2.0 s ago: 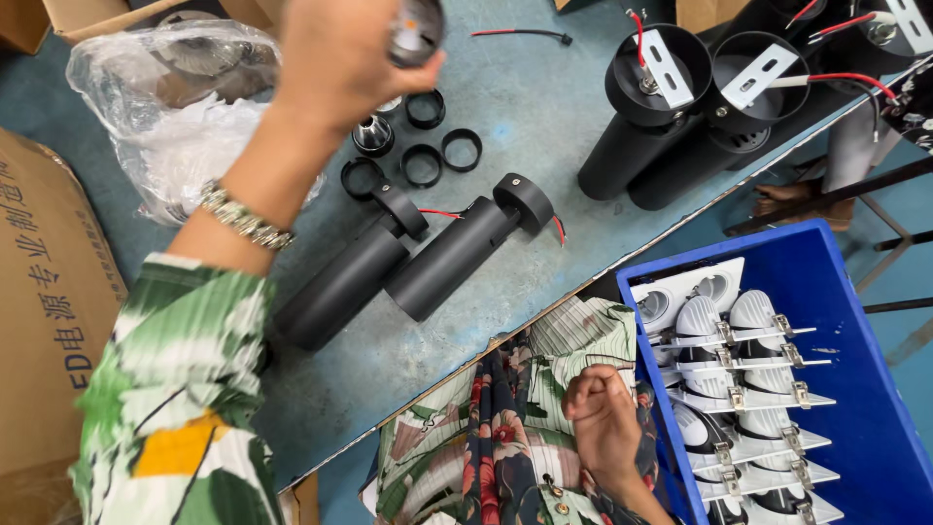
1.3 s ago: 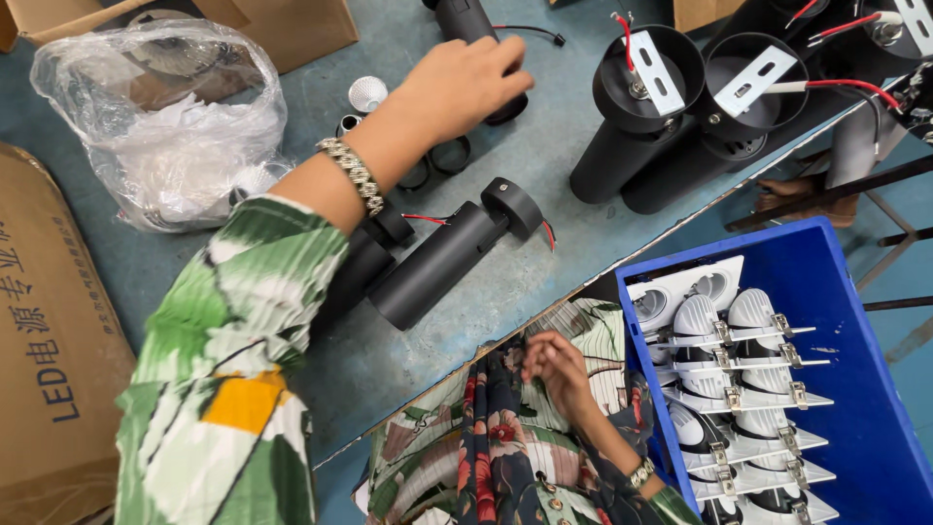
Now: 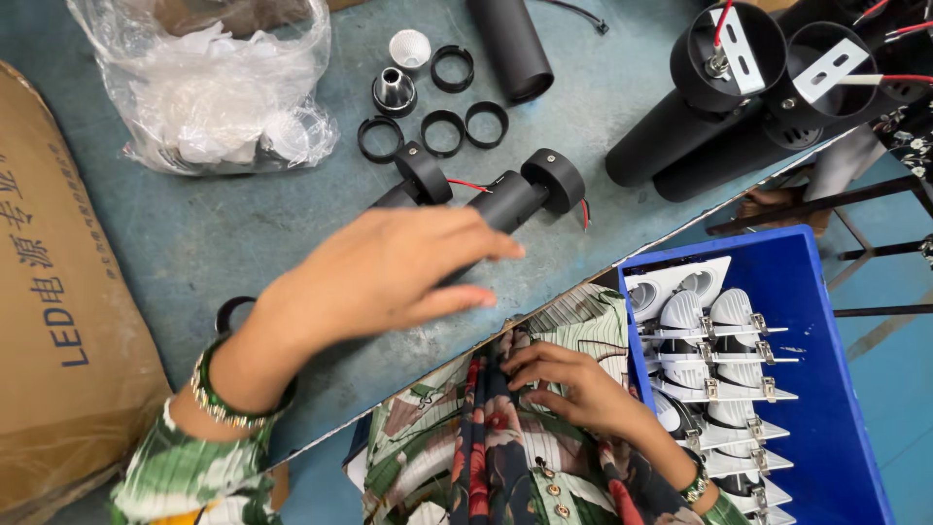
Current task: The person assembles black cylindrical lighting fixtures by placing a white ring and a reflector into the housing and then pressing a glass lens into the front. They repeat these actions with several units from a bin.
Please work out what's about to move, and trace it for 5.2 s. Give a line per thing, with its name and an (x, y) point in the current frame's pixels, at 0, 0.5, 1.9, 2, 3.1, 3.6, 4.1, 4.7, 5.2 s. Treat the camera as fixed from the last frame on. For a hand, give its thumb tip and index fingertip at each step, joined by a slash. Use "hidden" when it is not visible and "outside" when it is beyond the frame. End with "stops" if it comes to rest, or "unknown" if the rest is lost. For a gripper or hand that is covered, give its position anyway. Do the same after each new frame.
black cylindrical light fixture with white reflector: (499, 213) (499, 213) (481, 214) (484, 216) (630, 388) (623, 385) (629, 375) stops
left hand: (489, 307)/(508, 255) (486, 403)/(500, 393) (446, 288)/(425, 219) (451, 282)/(428, 223) (512, 407)/(501, 403) (613, 373)/(619, 346) (639, 358)/(632, 347) (626, 363)/(627, 350) (625, 365)/(626, 345)
right hand: (530, 398)/(518, 385) (642, 420)/(621, 407) (567, 334)/(558, 320) (573, 325)/(571, 309) (605, 414)/(616, 362) (605, 416)/(606, 359) (610, 410)/(635, 390) (609, 408)/(637, 394) (609, 408)/(648, 388)

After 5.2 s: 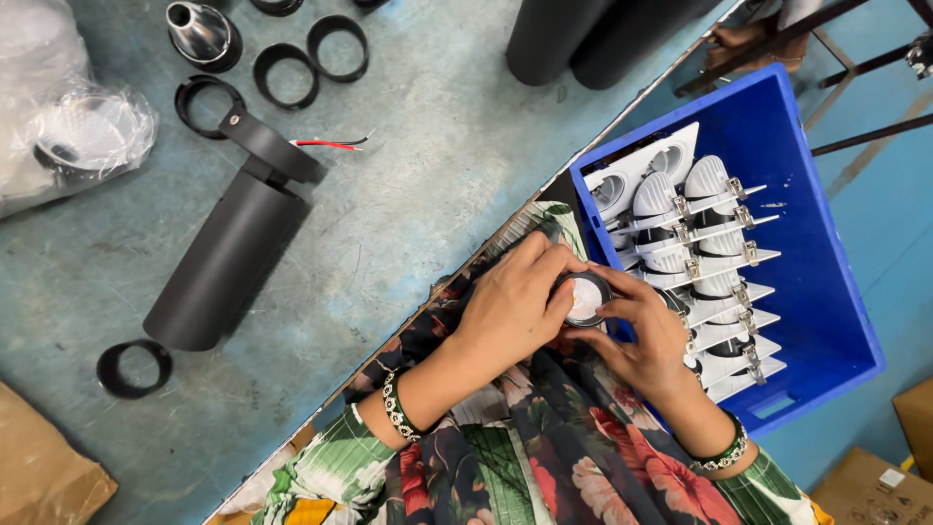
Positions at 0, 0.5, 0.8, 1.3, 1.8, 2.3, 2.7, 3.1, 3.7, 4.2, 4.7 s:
black cylindrical light fixture with white reflector: (580, 298) (578, 300) (576, 299) (577, 298) (578, 294) (581, 295) (580, 294) (564, 299) (578, 300) (564, 304) (561, 302)
left hand: (573, 288)/(571, 267) (577, 284)/(568, 270) (573, 288)/(569, 272) (575, 285)/(573, 271) (553, 323)/(566, 312) (560, 321)/(568, 312) (564, 323)/(569, 312) (577, 282)/(569, 249) (579, 269)/(578, 250) (566, 290)/(565, 265) (566, 279)/(572, 264)
right hand: (566, 331)/(603, 304) (568, 331)/(593, 315) (567, 330)/(594, 313) (566, 331)/(600, 307) (573, 326)/(595, 308) (575, 328)/(598, 309) (573, 331)/(594, 313) (558, 334)/(579, 313) (554, 324)/(580, 317) (555, 332)/(586, 312) (551, 330)/(574, 315)

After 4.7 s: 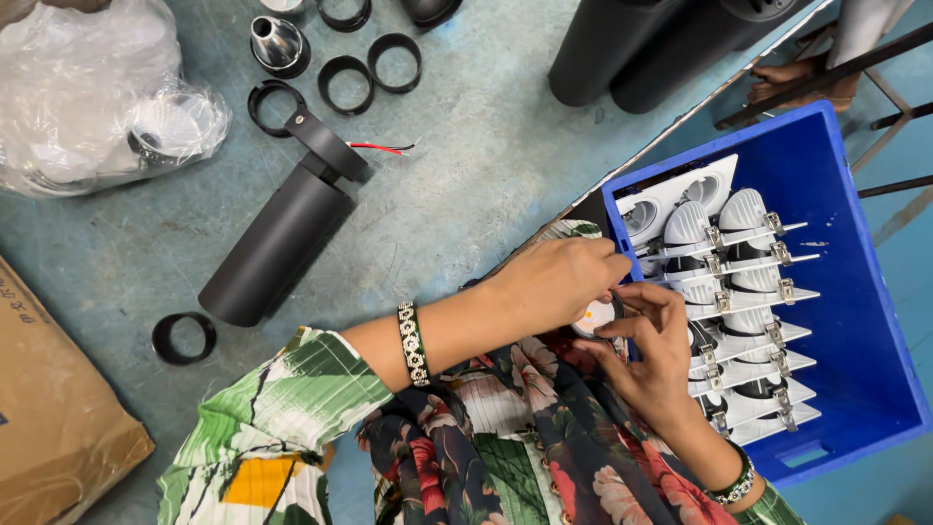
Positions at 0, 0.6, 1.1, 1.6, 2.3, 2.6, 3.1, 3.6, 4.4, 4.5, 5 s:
black cylindrical light fixture with white reflector: (592, 315) (601, 310) (614, 324) (617, 328) (606, 324) (605, 321) (611, 324) (608, 327) (618, 327) stops
left hand: (598, 293)/(606, 278) (578, 320)/(597, 293) (588, 344)/(600, 335) (603, 362)/(616, 356) (588, 348)/(596, 344) (593, 344)/(597, 339) (600, 349)/(598, 322) (611, 316)/(591, 300) (609, 370)/(636, 298) stops
right hand: (580, 342)/(604, 329) (584, 343)/(625, 311) (635, 320)/(628, 296) (626, 316)/(631, 306) (594, 360)/(603, 292) (595, 354)/(607, 292) (609, 360)/(627, 338) (604, 364)/(636, 345) (655, 363)/(630, 347) (651, 362)/(630, 351) (652, 364)/(636, 359)

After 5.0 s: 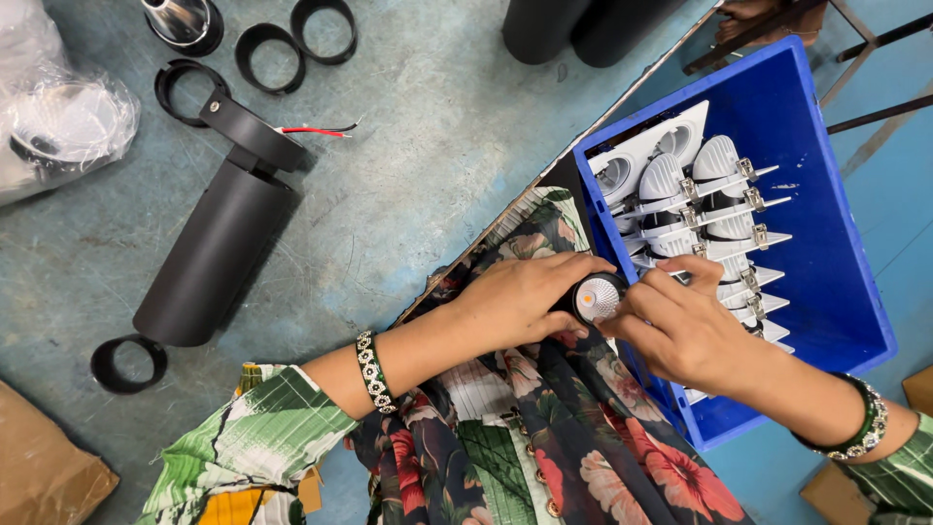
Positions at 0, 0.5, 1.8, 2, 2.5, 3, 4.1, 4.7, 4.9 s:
black cylindrical light fixture with white reflector: (593, 299) (592, 294) (587, 301) (587, 291) (588, 286) (597, 285) (579, 300) (568, 308) (573, 307)
left hand: (583, 337)/(606, 268) (581, 325)/(605, 260) (592, 287)/(578, 265) (572, 272)/(577, 254) (571, 275)/(583, 260) (575, 311)/(579, 299) (573, 287)/(563, 269) (560, 283)/(549, 265) (563, 293)/(549, 270)
right hand: (628, 330)/(612, 327) (618, 329)/(605, 318) (569, 335)/(608, 306) (563, 320)/(621, 284) (568, 318)/(620, 271) (582, 319)/(629, 264) (559, 330)/(610, 278) (553, 336)/(602, 284) (559, 337)/(605, 284)

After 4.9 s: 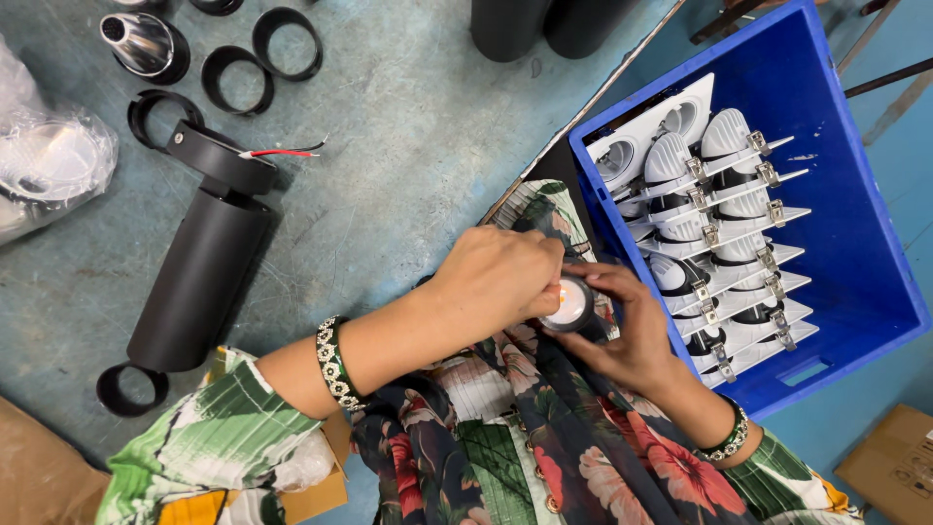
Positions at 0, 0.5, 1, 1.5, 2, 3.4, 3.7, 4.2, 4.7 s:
black cylindrical light fixture with white reflector: (564, 303) (574, 303) (441, 269) (376, 217) (383, 211) (364, 207) (357, 204) (360, 204) (404, 197)
left hand: (554, 290)/(538, 267) (556, 354)/(564, 311) (395, 407)/(403, 360) (330, 317)/(315, 281) (337, 284)/(337, 271) (351, 275)/(338, 259) (358, 283)/(325, 254) (350, 299)/(323, 236) (375, 289)/(352, 261)
right hand: (554, 333)/(595, 278) (562, 333)/(570, 266) (465, 347)/(421, 179) (418, 279)/(367, 154) (416, 280)/(361, 145) (427, 237)/(425, 211) (430, 241)/(423, 202) (428, 243)/(409, 98) (412, 261)/(391, 121)

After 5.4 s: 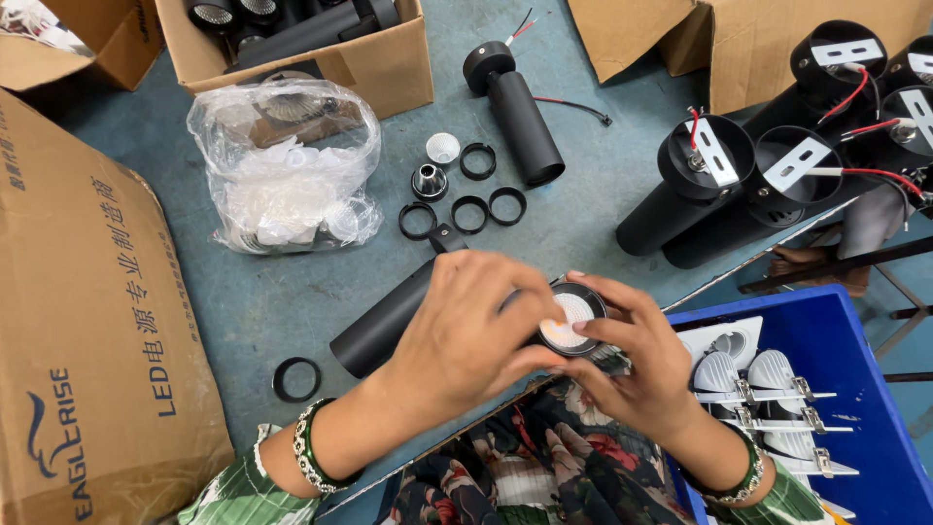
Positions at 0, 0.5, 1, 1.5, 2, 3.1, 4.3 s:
black cylindrical light fixture with white reflector: (564, 318) (567, 321) (564, 323) (563, 329) (556, 335) (542, 364) (572, 328)
left hand: (556, 369)/(548, 315) (566, 368)/(565, 277) (561, 370)/(561, 284) (560, 346)/(556, 292) (552, 315)/(532, 287) (519, 357)/(510, 338) (552, 363)/(552, 346)
right hand: (553, 362)/(591, 315) (572, 357)/(591, 342) (573, 361)/(583, 358) (556, 391)/(602, 282) (513, 378)/(590, 304) (502, 394)/(551, 324) (551, 369)/(603, 323)

